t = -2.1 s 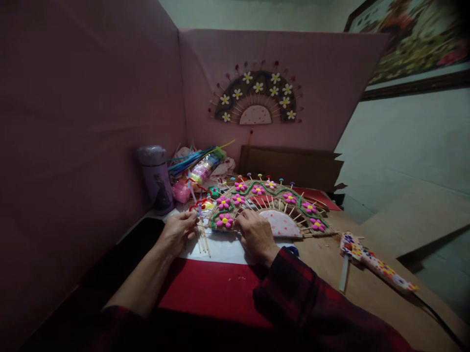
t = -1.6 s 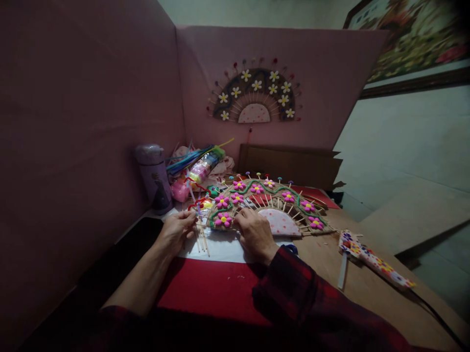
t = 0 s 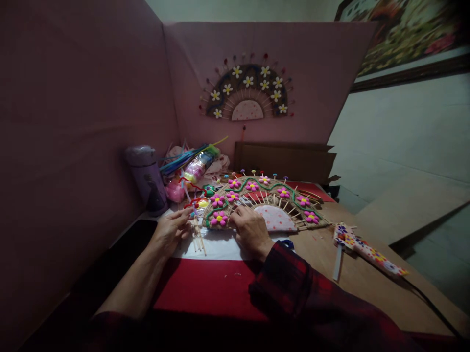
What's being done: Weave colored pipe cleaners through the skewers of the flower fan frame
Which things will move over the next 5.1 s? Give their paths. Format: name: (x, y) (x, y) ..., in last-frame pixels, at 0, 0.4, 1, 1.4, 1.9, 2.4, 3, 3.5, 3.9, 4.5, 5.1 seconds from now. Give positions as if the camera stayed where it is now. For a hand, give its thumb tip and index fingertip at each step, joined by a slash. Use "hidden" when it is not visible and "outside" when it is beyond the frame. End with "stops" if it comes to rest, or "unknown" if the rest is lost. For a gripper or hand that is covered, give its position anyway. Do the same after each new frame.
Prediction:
left hand: (195, 215)/(193, 210) (196, 216)/(192, 214) (199, 217)/(193, 215) (197, 216)/(193, 213) (196, 216)/(192, 215) (198, 216)/(193, 215) (192, 212)/(187, 211) (191, 211)/(186, 211) (181, 205)/(179, 207) (191, 197)/(191, 197) (188, 205)/(191, 204)
right hand: (237, 225)/(231, 222) (237, 226)/(232, 223) (237, 226)/(231, 222) (237, 225)/(231, 222) (238, 225)/(232, 222) (237, 225)/(232, 223) (237, 223)/(233, 222) (238, 222)/(234, 221) (233, 218)/(233, 219) (236, 216)/(234, 217) (232, 220)/(230, 221)

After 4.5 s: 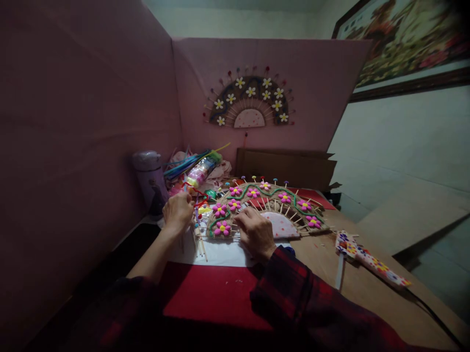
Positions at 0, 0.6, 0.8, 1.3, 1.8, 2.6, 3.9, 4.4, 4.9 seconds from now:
light pink pipe cleaner: hidden hidden hidden hidden hidden hidden hidden (222, 170) (254, 205)
left hand: (194, 202)/(193, 202) (190, 209)/(194, 209) (190, 205)/(194, 204) (204, 177)/(208, 171) (218, 187)/(218, 187) (211, 182)/(212, 183) unknown
right hand: (238, 221)/(236, 222) (234, 225)/(232, 227) (234, 225)/(230, 226) (237, 223)/(232, 224) (237, 222)/(231, 223) (236, 223)/(231, 224) (236, 223)/(230, 224) (235, 222)/(231, 224) (243, 208)/(240, 213)

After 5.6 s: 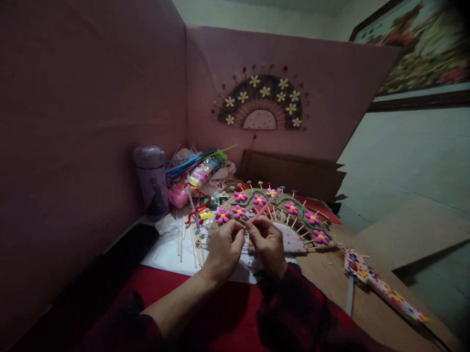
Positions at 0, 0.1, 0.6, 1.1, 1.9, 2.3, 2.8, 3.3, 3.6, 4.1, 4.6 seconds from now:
light pink pipe cleaner: (258, 213) (263, 214) (270, 224) (268, 246) (265, 221) (263, 221) (269, 219) (266, 221) (266, 221) (275, 224) (268, 252)
left hand: (244, 229)/(246, 236) (244, 229)/(245, 235) (241, 227)/(245, 228) (243, 227)/(245, 230) (250, 226)/(248, 229) (248, 228)/(246, 231) (247, 229)/(246, 231) (249, 228)/(245, 231) (245, 228)/(244, 231) (243, 228)/(242, 230) (237, 226)/(238, 230)
right hand: (248, 223)/(248, 226) (248, 223)/(248, 227) (247, 223)/(248, 228) (246, 230)/(245, 233) (252, 224)/(254, 228) (250, 224)/(251, 228) (251, 222)/(251, 228) (248, 223)/(250, 228) (248, 222)/(249, 228) (249, 224)/(247, 229) (245, 232)/(240, 233)

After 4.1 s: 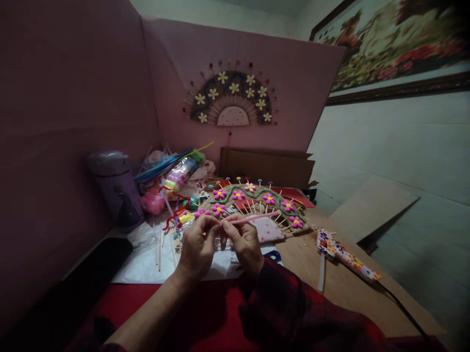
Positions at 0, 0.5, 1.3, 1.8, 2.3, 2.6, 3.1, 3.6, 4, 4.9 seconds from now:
light pink pipe cleaner: (250, 218) (246, 246) (241, 220) (241, 222) (241, 222) (237, 220) (233, 221) (235, 223) stops
right hand: (225, 222)/(223, 227) (221, 231)/(217, 233) (223, 223)/(223, 231) (223, 224)/(223, 232) (219, 226)/(221, 235) (223, 222)/(223, 229) (221, 221)/(222, 230) (220, 222)/(222, 232) (224, 219)/(223, 228) (224, 219)/(224, 227)

